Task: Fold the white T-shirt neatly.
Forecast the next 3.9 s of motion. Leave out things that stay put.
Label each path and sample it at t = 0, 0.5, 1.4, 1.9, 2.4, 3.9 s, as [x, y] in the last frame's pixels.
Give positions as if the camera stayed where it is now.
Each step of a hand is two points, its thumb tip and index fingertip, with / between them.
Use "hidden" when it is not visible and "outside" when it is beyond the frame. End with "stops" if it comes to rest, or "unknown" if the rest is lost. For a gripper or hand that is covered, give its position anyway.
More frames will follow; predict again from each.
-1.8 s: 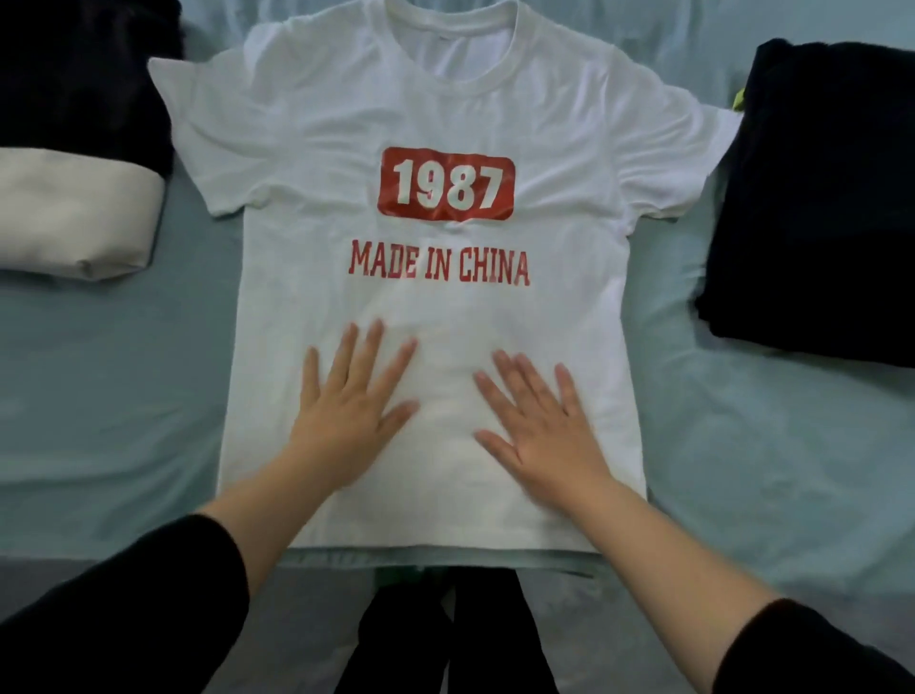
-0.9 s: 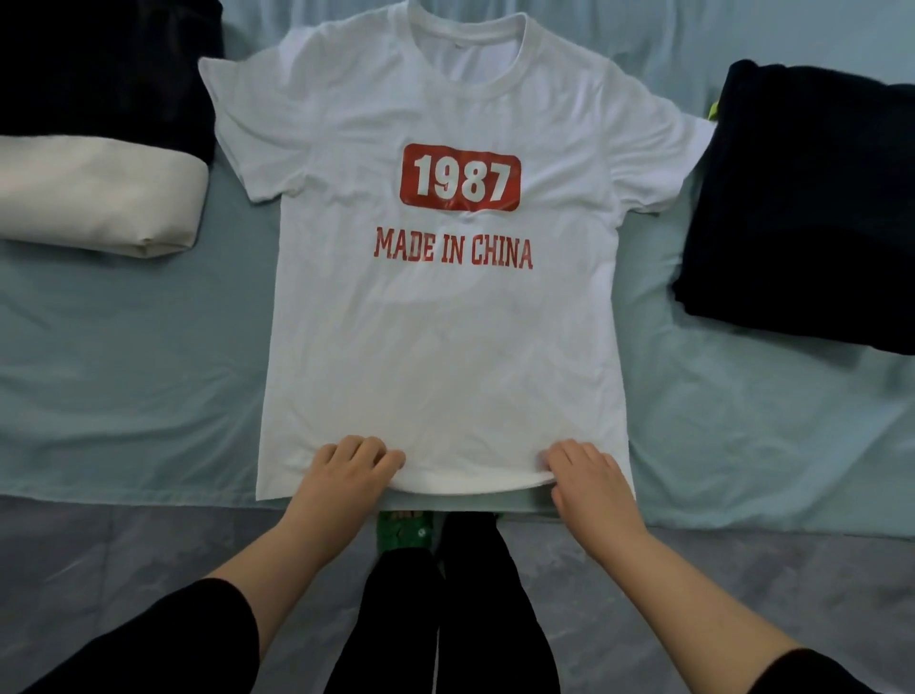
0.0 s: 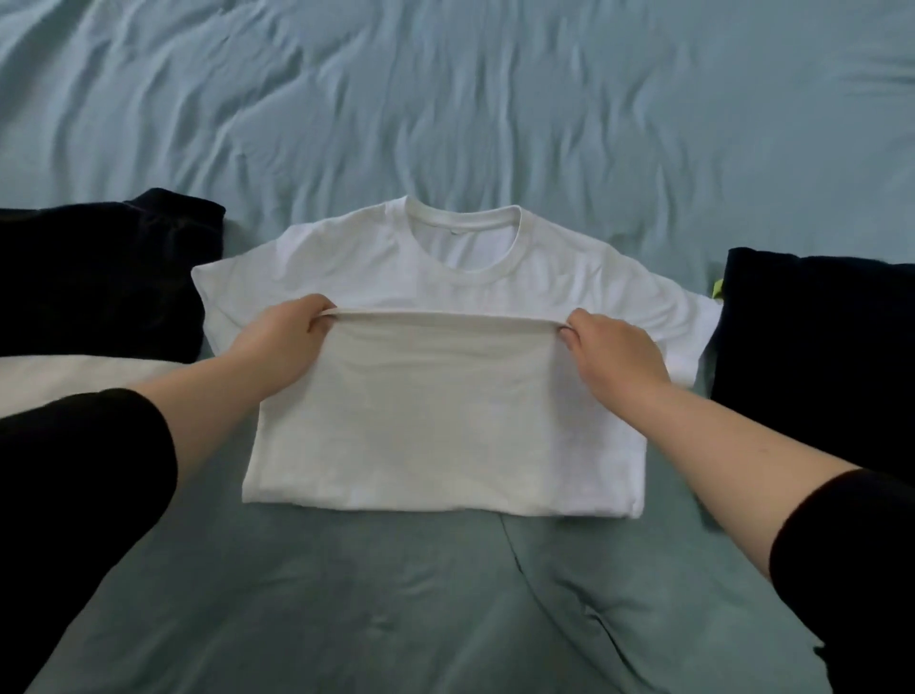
white printed T-shirt: [450, 372] [446, 342] [447, 335] [442, 337] [444, 431] [550, 558]
left hand: [326, 309]/[334, 320] [328, 232]/[339, 200] [389, 429]/[390, 363] [312, 450]/[369, 387] [287, 565]/[348, 512] [690, 453]/[669, 431]
right hand: [569, 321]/[580, 335] [543, 240]/[545, 223] [582, 435]/[577, 390] [606, 452]/[598, 457] [634, 558]/[641, 561] [675, 550]/[680, 552]

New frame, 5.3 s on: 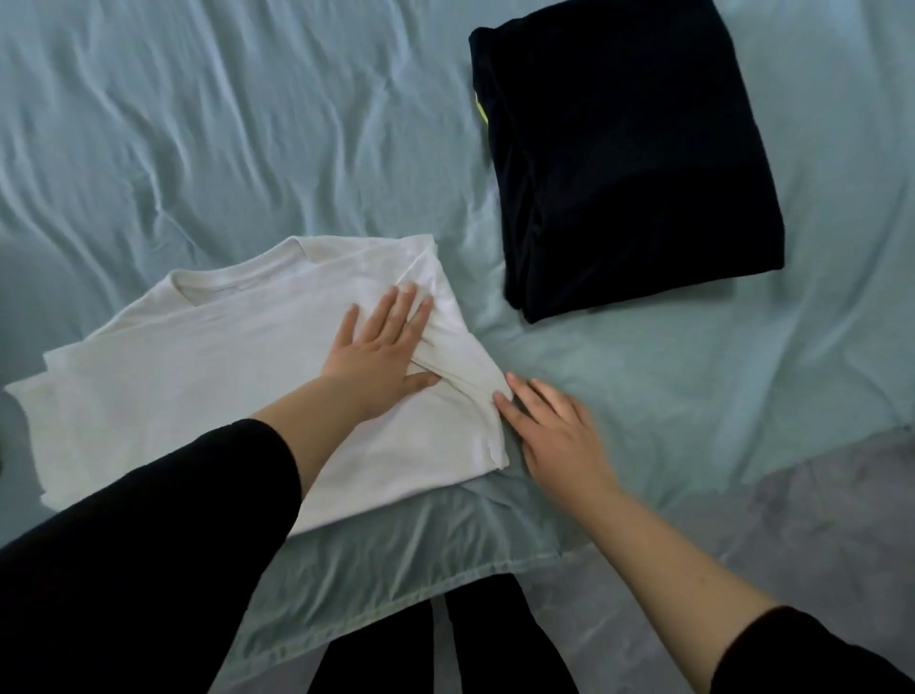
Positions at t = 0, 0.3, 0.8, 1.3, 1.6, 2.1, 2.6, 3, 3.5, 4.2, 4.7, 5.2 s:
white printed T-shirt: [265, 372] [247, 395] [247, 395] [215, 406] [210, 449] [186, 454] [245, 412] [229, 426] [211, 381] [343, 358] [392, 352] [386, 351]
left hand: [437, 369]/[424, 295] [393, 384]/[391, 328] [104, 513]/[73, 510] [66, 519]/[58, 542] [89, 525]/[88, 530] [54, 538]/[30, 545] [145, 495]/[158, 486] [142, 478]/[121, 485] [155, 500]/[145, 505] [453, 392]/[436, 391] [384, 341]/[367, 318] [402, 397]/[367, 348]
right hand: [529, 435]/[503, 400] [481, 442]/[456, 415] [236, 466]/[230, 461] [168, 502]/[142, 474] [14, 442]/[19, 415] outside/[3, 439] [82, 371]/[99, 390] [90, 404]/[76, 422] [96, 422]/[114, 408] [399, 281]/[389, 276] [424, 295]/[397, 263] [430, 382]/[418, 328]

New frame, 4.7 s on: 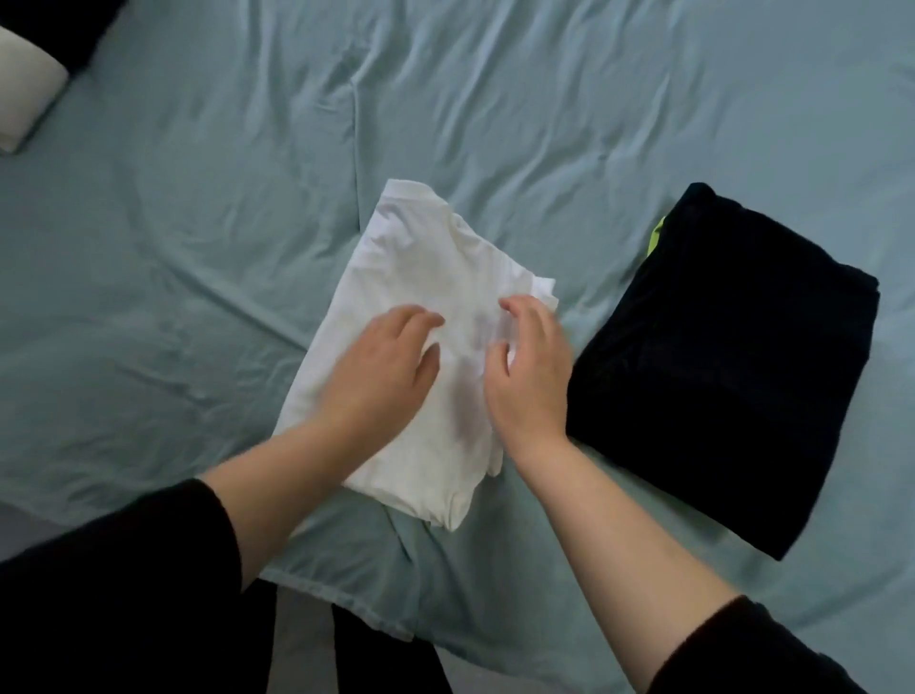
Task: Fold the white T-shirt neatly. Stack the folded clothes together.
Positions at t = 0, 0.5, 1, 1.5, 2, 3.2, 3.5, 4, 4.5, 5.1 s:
white printed T-shirt: [436, 358] [425, 349] [426, 359] [186, 227] outside outside outside hidden hidden hidden
stack of folded black clothes: [729, 358] [729, 358] [729, 358] [729, 358] [729, 358] [729, 358] [729, 358] [729, 358] [729, 358] [678, 346]
left hand: [439, 345]/[439, 313] [405, 396]/[412, 332] [373, 355]/[339, 348] [152, 153]/[175, 147] outside outside [89, 326]/[109, 228] [420, 589]/[441, 559] [620, 422]/[603, 404] [755, 331]/[688, 303]
right hand: [503, 338]/[504, 294] [439, 405]/[466, 354] [467, 398]/[473, 410] [263, 241]/[268, 222] outside outside/[24, 27] [205, 323]/[234, 310] outside [801, 569]/[790, 559] [810, 377]/[760, 385]

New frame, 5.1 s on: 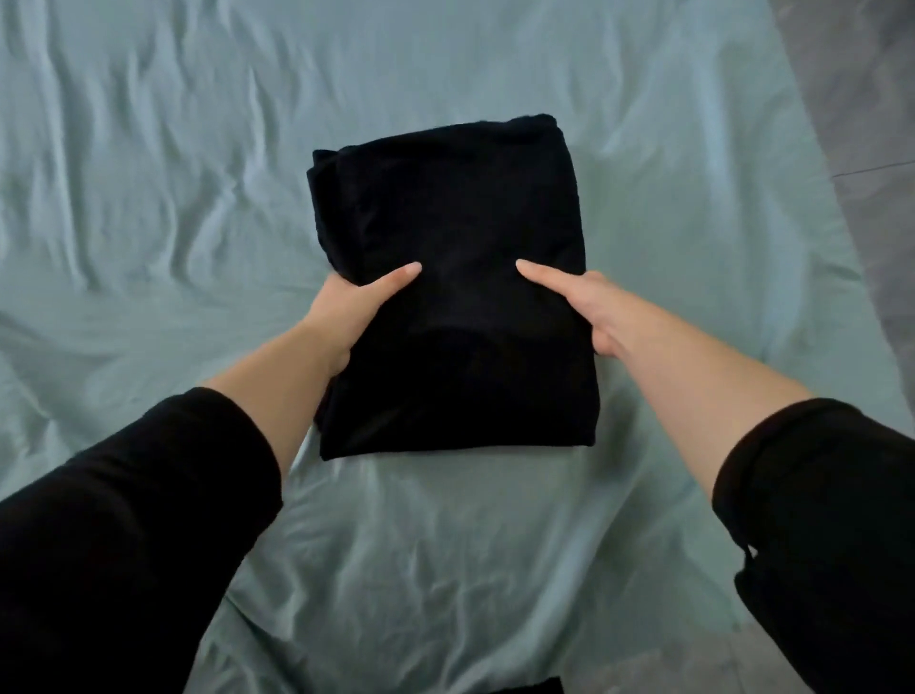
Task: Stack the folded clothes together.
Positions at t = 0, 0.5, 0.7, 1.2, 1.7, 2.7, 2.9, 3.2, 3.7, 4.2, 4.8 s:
stack of folded black clothes: [457, 286] [487, 449] [520, 522] hidden hidden hidden hidden hidden hidden hidden hidden
left hand: [422, 262]/[393, 260] [454, 410]/[430, 392] [479, 453]/[456, 424] unknown
right hand: [510, 264]/[520, 282] [553, 418]/[567, 404] [616, 487]/[622, 461] unknown

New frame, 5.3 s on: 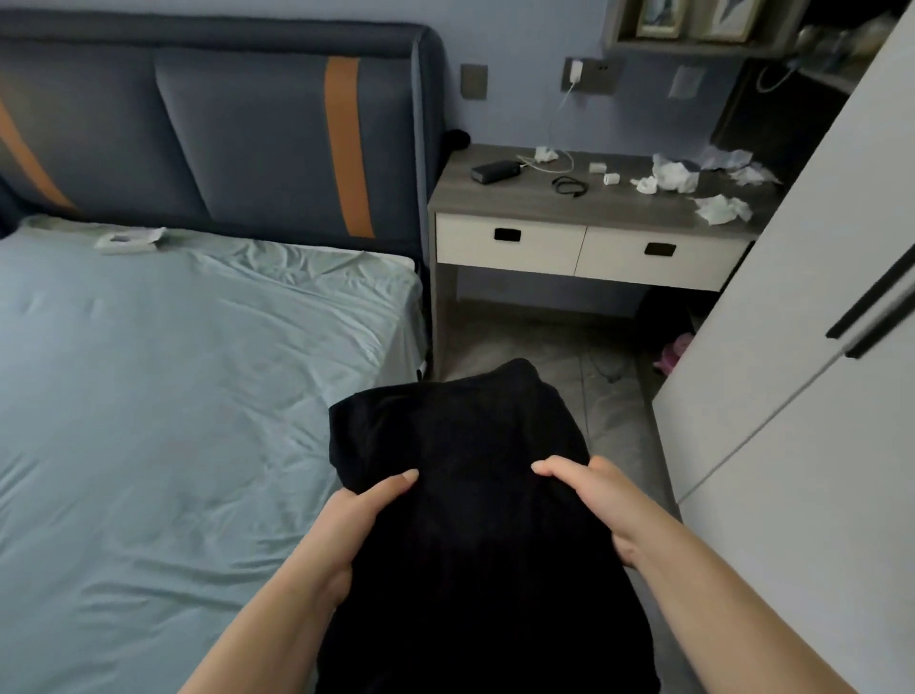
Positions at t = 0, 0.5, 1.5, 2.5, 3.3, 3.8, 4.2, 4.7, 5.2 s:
stack of folded black clothes: [475, 529] [440, 352] [307, 324] [299, 422] [298, 443] [286, 449] stops
left hand: [421, 478]/[418, 481] [401, 302]/[401, 316] [263, 315]/[264, 332] [259, 424]/[263, 441] [247, 452]/[257, 479] [224, 438]/[188, 453] [296, 438]/[256, 447] [268, 476]/[249, 488] [328, 484]/[323, 482]
right hand: [532, 465]/[540, 466] [480, 307]/[492, 315] [315, 290]/[312, 298] [297, 385]/[295, 388] [274, 403]/[278, 411] [243, 413]/[227, 402] [295, 433]/[276, 427] [293, 393]/[298, 395] [322, 393]/[329, 396]

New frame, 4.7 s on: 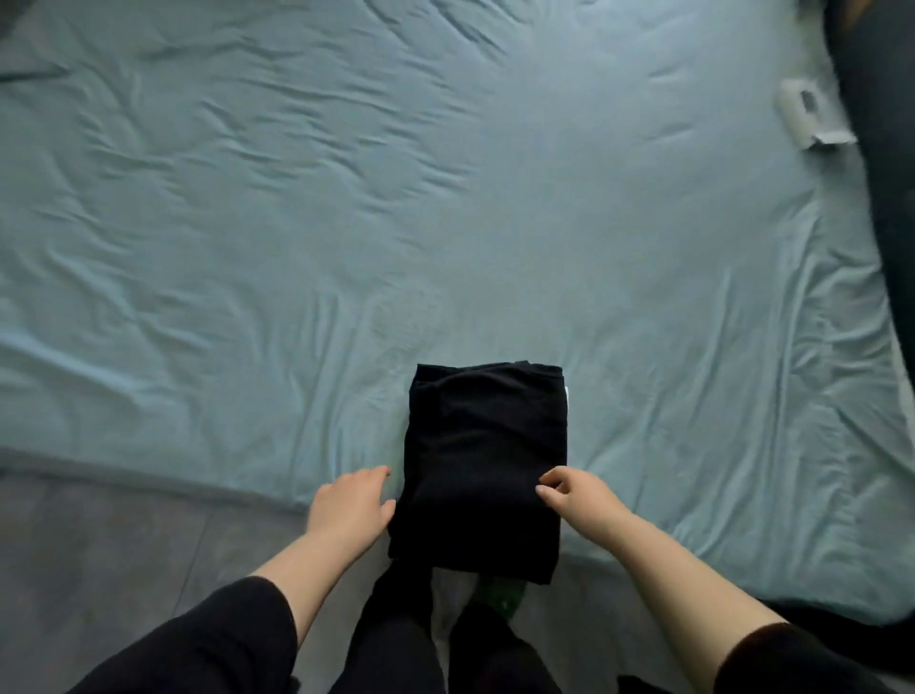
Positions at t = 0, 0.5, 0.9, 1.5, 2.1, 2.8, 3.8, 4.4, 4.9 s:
left hand: [394, 494]/[389, 463] [305, 674]/[312, 661] outside outside outside outside outside outside outside
right hand: [536, 490]/[539, 491] [512, 582]/[509, 597] outside outside outside outside outside outside outside

